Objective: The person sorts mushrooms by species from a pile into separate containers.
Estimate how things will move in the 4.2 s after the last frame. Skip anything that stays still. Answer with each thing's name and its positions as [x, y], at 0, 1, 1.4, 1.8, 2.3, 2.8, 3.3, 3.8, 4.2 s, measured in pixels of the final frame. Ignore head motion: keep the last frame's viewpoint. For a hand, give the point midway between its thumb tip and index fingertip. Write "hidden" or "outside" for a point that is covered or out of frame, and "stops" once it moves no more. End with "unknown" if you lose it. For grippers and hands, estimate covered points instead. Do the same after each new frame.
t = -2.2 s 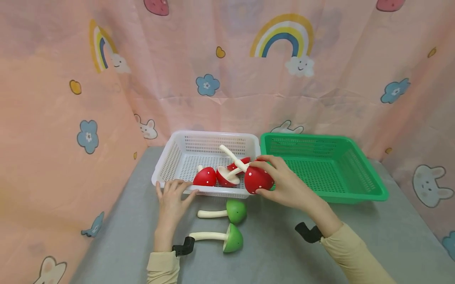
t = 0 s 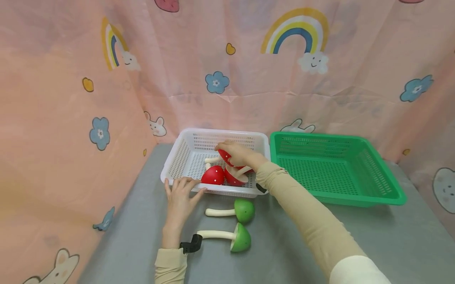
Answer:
left hand: [210, 185] [210, 186] [209, 185] [211, 186] [222, 197] [233, 211] [247, 225] [258, 239] [254, 243]
right hand: [229, 155] [249, 158] [259, 160] [272, 165] [298, 174] [323, 182] [346, 191] [361, 197] [363, 199]

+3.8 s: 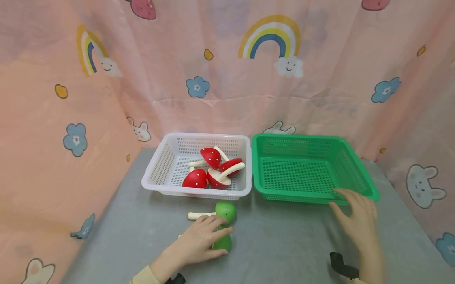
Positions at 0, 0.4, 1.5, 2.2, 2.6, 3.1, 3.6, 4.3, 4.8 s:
green-capped toy mushroom: [219, 242] [219, 242] [223, 242] [243, 230] [254, 219] [270, 207] [281, 190] [297, 177] [301, 181]
left hand: [237, 240] [234, 244] [238, 245] [258, 234] [269, 224] [283, 211] [294, 193] [311, 180] [315, 184]

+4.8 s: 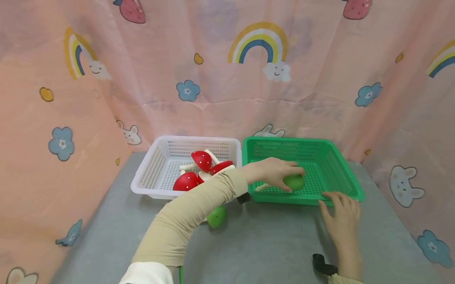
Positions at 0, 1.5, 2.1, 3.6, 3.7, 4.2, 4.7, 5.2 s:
left hand: [302, 185] [297, 185] [290, 187] [237, 216] [234, 216] [231, 220] [230, 221] [234, 222]

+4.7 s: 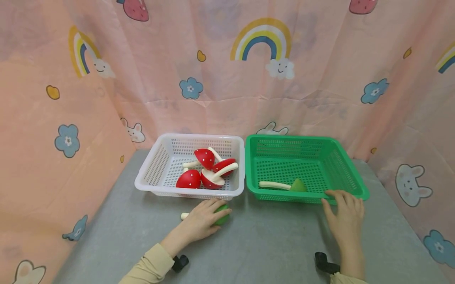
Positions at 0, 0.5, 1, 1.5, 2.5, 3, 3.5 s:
green-capped toy mushroom: [218, 214] [223, 215] [242, 215] [264, 208] [295, 178] [297, 171] [292, 173]
left hand: [233, 218] [237, 220] [255, 221] [279, 213] [306, 181] [308, 175] [303, 176]

